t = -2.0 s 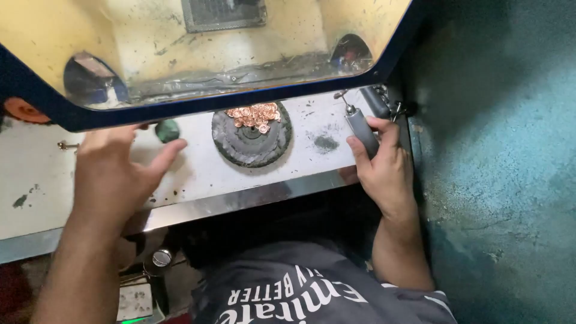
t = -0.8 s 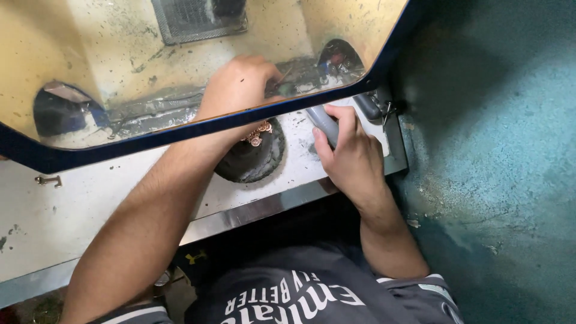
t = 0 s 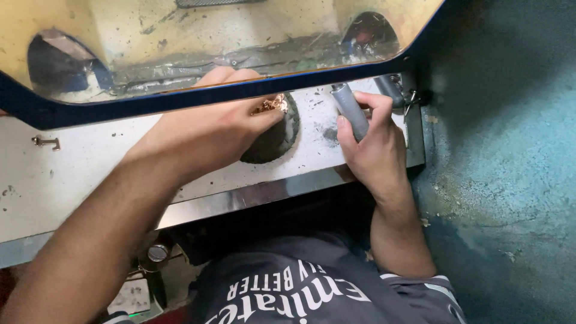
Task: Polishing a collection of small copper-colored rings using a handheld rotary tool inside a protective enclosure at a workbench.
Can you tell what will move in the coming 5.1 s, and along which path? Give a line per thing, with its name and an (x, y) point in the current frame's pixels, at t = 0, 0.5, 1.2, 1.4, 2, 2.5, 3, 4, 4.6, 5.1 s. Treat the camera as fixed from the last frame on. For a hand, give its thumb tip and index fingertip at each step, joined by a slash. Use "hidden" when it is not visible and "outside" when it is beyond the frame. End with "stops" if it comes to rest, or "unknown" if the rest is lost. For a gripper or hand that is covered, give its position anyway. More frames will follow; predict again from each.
gray handheld rotary tool: (351, 111) (352, 110) (349, 111) (347, 113) (347, 115) (338, 142) (327, 151) (317, 154) stops
left hand: (244, 111)/(262, 121) (273, 136)/(259, 129) (248, 123)/(245, 129) (251, 131)/(246, 140) (255, 135)/(249, 149) (252, 136)/(249, 141) (260, 139)/(253, 135) stops
right hand: (342, 122)/(362, 99) (342, 121)/(363, 99) (335, 123)/(359, 93) (334, 124)/(357, 96) (338, 124)/(355, 97) (328, 147)/(343, 127) (316, 157)/(330, 137) (309, 159)/(319, 140) (310, 158)/(318, 142) (315, 161)/(320, 143)

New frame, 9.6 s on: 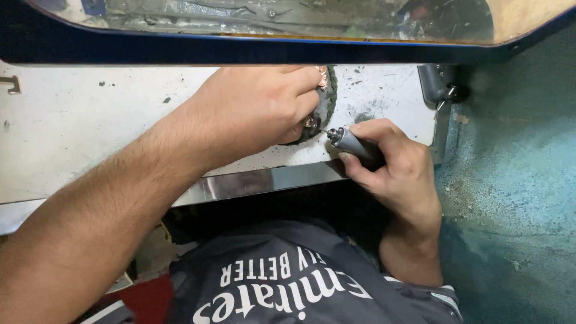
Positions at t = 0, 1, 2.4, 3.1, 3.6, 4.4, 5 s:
gray handheld rotary tool: (356, 147) (352, 147) (386, 135) stops
small copper-colored ring piece: (309, 122) hidden (297, 114) (294, 111) (293, 108) (295, 104) (300, 109)
left hand: (288, 113)/(287, 113) (291, 108)/(286, 114) (285, 113)/(269, 116) (280, 108)/(269, 101) (274, 74)/(274, 98) (268, 60)/(276, 91) (284, 87)/(275, 107)
right hand: (347, 152)/(356, 131) (339, 151)/(348, 133) (373, 138)/(392, 119) (372, 138)/(391, 120) (372, 141)/(392, 121) stops

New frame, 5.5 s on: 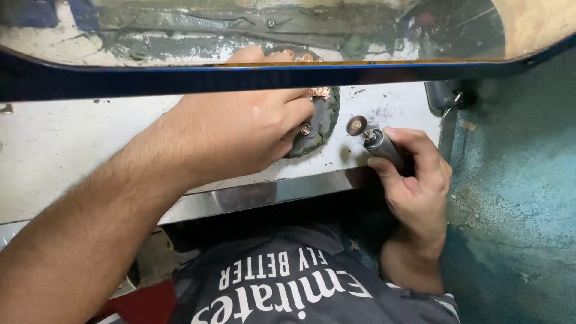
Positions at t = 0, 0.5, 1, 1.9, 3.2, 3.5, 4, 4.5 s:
gray handheld rotary tool: (387, 152) (364, 149) (357, 146) (358, 147) (359, 146) (358, 147) (402, 143) (391, 139)
small copper-colored ring piece: (305, 129) (311, 129) hidden hidden hidden hidden (308, 127) (210, 125)
left hand: (289, 117)/(283, 122) (303, 115)/(289, 125) (294, 117)/(297, 114) (297, 118)/(293, 118) (292, 115)/(294, 115) (293, 113)/(296, 114) (295, 117)/(288, 122) (186, 137)/(196, 126)
right hand: (374, 160)/(392, 135) (348, 154)/(365, 132) (341, 151)/(356, 130) (344, 152)/(358, 132) (343, 149)/(354, 131) (341, 150)/(352, 132) (388, 142)/(399, 125) (380, 138)/(391, 119)

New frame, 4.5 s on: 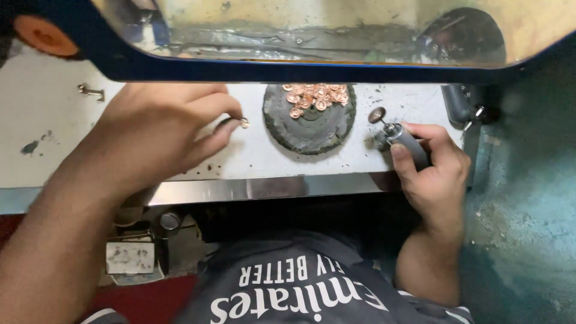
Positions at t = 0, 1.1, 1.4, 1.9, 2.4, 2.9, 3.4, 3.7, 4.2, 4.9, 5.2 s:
gray handheld rotary tool: (408, 147) (410, 144) (411, 145) (414, 108) (407, 107) (417, 114) (414, 115) (413, 116) (402, 132) (384, 115) (386, 115)
small copper-colored ring piece: (244, 122) (207, 120) (197, 120) stops
left hand: (224, 128)/(233, 121) (281, 107)/(289, 109) (274, 117)/(274, 129) (365, 49)/(362, 57) (364, 53)/(361, 65) (292, 132)/(291, 142) (335, 138)/(303, 140) (300, 128)/(307, 133) (318, 131)/(305, 128) (313, 128)/(306, 132) (312, 124)/(306, 131)
right hand: (396, 145)/(409, 129) (400, 146)/(419, 129) (401, 144)/(420, 130) (405, 114)/(425, 91) (398, 113)/(418, 91) (410, 118)/(430, 94) (406, 119)/(427, 95) (405, 121)/(426, 96) (375, 137)/(412, 109) (340, 131)/(399, 96) (337, 139)/(398, 99)

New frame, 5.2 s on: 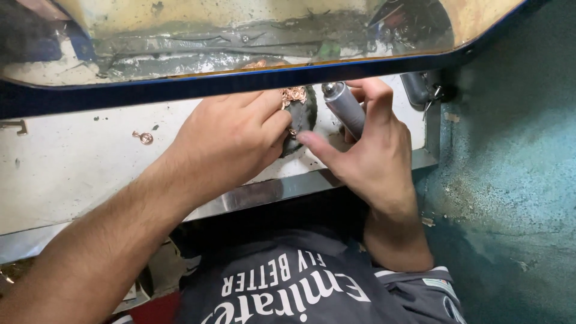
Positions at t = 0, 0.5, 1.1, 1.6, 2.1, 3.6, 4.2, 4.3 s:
gray handheld rotary tool: (346, 108) (344, 100) (341, 103) (371, 111) (391, 121) hidden hidden hidden
small copper-colored ring piece: (145, 138) (145, 138) (145, 138) (145, 138) (145, 138) (149, 136) (253, 132) (264, 122)
small copper-colored ring piece: (292, 132) (293, 120) (295, 123) (295, 123) hidden hidden hidden hidden
left hand: (272, 126)/(265, 135) (273, 124)/(267, 130) (268, 133)/(277, 123) (256, 122)/(266, 127) (286, 121)/(286, 134) (136, 137)/(140, 132) (238, 135)/(235, 127) (250, 130)/(265, 112)
right hand: (300, 138)/(355, 89) (302, 122)/(357, 84) (307, 125)/(352, 87) (340, 117)/(372, 85) (371, 123)/(396, 97) (208, 246)/(179, 236) (257, 148)/(258, 118) (270, 125)/(272, 111)

